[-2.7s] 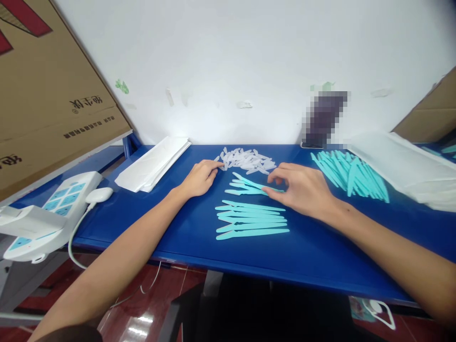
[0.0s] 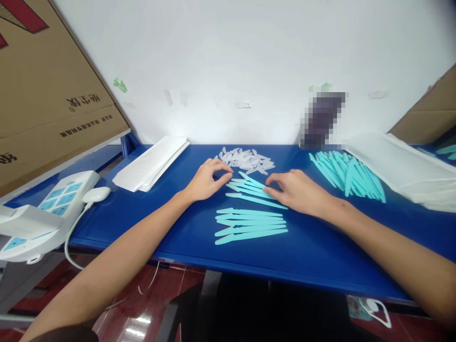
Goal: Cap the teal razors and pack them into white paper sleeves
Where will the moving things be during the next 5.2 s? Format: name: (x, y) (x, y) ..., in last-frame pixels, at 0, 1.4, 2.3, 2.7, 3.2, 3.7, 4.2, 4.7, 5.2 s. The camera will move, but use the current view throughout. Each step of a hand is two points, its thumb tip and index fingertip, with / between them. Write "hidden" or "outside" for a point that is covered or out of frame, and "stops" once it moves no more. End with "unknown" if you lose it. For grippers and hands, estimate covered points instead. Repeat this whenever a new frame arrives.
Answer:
teal razor: (249, 212) (253, 167) hidden hidden hidden hidden hidden hidden hidden
teal razor: (249, 218) (249, 218) (249, 218) (249, 218) (248, 196) (252, 165) (251, 168) (251, 183) hidden
left hand: (231, 176)/(232, 174) (224, 170)/(225, 169) (233, 175)/(237, 171) (224, 173)/(231, 169) (218, 172)/(221, 173) (226, 164)/(222, 162) (230, 166)/(226, 162) (234, 172)/(234, 175) (226, 175)/(232, 167)
right hand: (264, 188)/(266, 189) (270, 177)/(267, 177) (262, 185)/(256, 184) (259, 207)/(258, 203) (264, 206)/(271, 211) (274, 175)/(266, 176) (269, 175)/(263, 179) (265, 186)/(264, 190) (257, 220)/(263, 219)

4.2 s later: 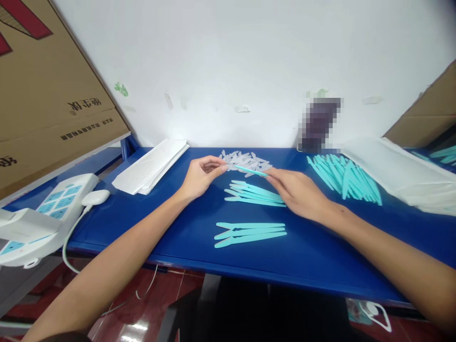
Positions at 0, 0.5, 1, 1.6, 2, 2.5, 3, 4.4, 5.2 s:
teal razor: (251, 171) (251, 186) hidden hidden hidden hidden hidden hidden hidden
teal razor: (250, 225) (250, 225) (245, 225) (244, 206) (252, 172) (251, 173) hidden hidden hidden
left hand: (229, 169)/(226, 165) (234, 175)/(233, 178) (225, 178)/(232, 170) (220, 175)/(221, 178) (221, 173)/(222, 175) (224, 175)/(225, 176) (223, 172)/(223, 175) (223, 162)/(220, 158) (236, 173)/(229, 178)
right hand: (268, 178)/(263, 182) (264, 188)/(264, 193) (256, 222)/(262, 221) (263, 210)/(266, 214) (273, 176)/(268, 177) (273, 176)/(267, 177) (263, 192)/(265, 195) (266, 184)/(265, 187) (265, 183)/(265, 190)

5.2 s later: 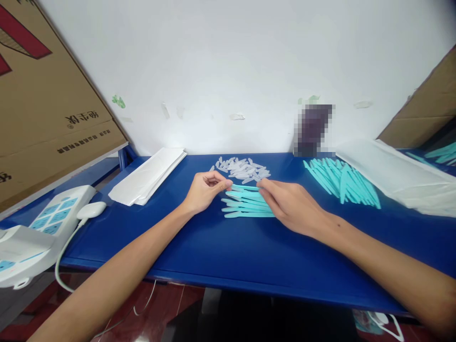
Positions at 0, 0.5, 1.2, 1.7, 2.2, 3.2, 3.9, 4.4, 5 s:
bundle of capped teal razors: (251, 202) (251, 202) (251, 202) (251, 202) (251, 202) (251, 202) (251, 202) (246, 207) (237, 204)
left hand: (232, 181)/(226, 186) (223, 175)/(219, 179) (215, 180)/(217, 176) (214, 180)/(221, 171) (230, 184)/(232, 176) (211, 177)/(220, 165) (226, 184)/(235, 179) (246, 225)/(250, 196) (239, 206)/(247, 199)
right hand: (262, 190)/(263, 197) (271, 189)/(267, 183) (269, 180)/(271, 187) (265, 186)/(265, 191) (263, 188)/(262, 192) (239, 218)/(240, 221) (256, 199)/(255, 192) (260, 217)/(252, 202) (249, 208)/(248, 202)

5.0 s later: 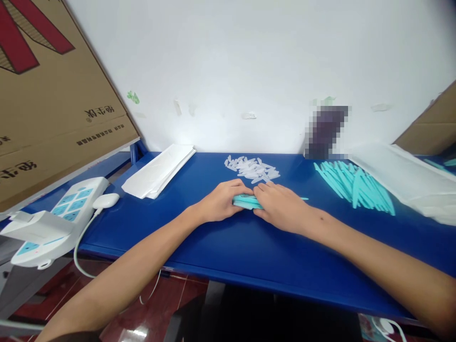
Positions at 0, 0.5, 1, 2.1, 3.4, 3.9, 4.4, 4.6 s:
bundle of capped teal razors: (249, 201) (287, 168) (282, 171) (282, 185) hidden hidden hidden hidden
white paper sleeve: hidden hidden (148, 173) (145, 142) (266, 200) (382, 155) outside (420, 161)
left hand: (249, 204)/(257, 197) (322, 168)/(323, 181) (213, 142)/(203, 129) (135, 121)/(145, 126) (260, 200)/(279, 176) (325, 230)/(343, 241) (334, 229)/(314, 247) (325, 223)/(308, 239)
right hand: (258, 207)/(257, 201) (250, 186)/(258, 192) (254, 180)/(272, 191) (260, 193)/(282, 203) unknown

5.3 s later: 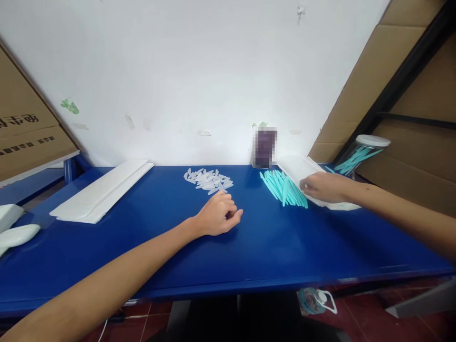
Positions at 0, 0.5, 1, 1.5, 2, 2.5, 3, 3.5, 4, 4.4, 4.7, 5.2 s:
white paper sleeve: (306, 174) (315, 181) stops
bunch of uncapped teal razors: hidden hidden hidden hidden (260, 187) (249, 190) (212, 223) (209, 222) (212, 220) (212, 219) (214, 224) (211, 224)
left hand: (243, 213)/(227, 224) (240, 211)/(242, 215) (239, 213)/(241, 218) (227, 206)/(227, 210) (191, 187)/(192, 192) (180, 176)/(179, 190) (198, 215)/(206, 206) (197, 219)/(208, 206) (202, 225)/(209, 204) (203, 222)/(209, 199) (202, 230)/(210, 200) (196, 207)/(204, 206)
right hand: (301, 190)/(302, 194) (317, 199)/(314, 202) (299, 192)/(296, 190) (287, 182)/(284, 180) (262, 191)/(273, 194) (248, 197)/(258, 200) (217, 219)/(227, 215) (218, 219)/(212, 213) (217, 222)/(217, 215) (220, 217)/(218, 218) (219, 219)/(213, 218) (218, 227)/(211, 223)

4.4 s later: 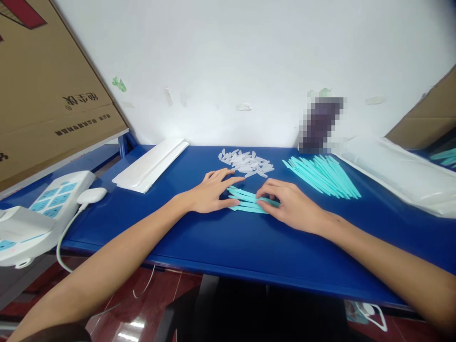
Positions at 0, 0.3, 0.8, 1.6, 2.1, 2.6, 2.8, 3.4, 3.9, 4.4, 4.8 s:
bunch of uncapped teal razors: (249, 201) (253, 208) (249, 207) (250, 210) (255, 212) (255, 212) (255, 212) (255, 214) stops
teal razor: hidden hidden hidden hidden hidden hidden (294, 162) (266, 179) (264, 183) (263, 186) (256, 192)
left hand: (241, 203)/(246, 180) (240, 212)/(248, 182) (235, 187)/(242, 187) (234, 187)/(239, 184) (239, 198)/(242, 195) (240, 199)/(242, 196) (242, 205)/(246, 190) (242, 205)/(247, 181) (242, 204)/(245, 185) (241, 195)/(239, 176) (241, 193)/(245, 179)
right hand: (260, 201)/(257, 202) (259, 203)/(251, 201) (258, 211)/(248, 206) (260, 201)/(252, 200) (300, 174)/(304, 174) (304, 177)/(310, 182) (301, 172)/(305, 174) (276, 185)/(280, 188) (272, 188)/(275, 190) (272, 190)/(274, 191) (264, 194)/(264, 195)

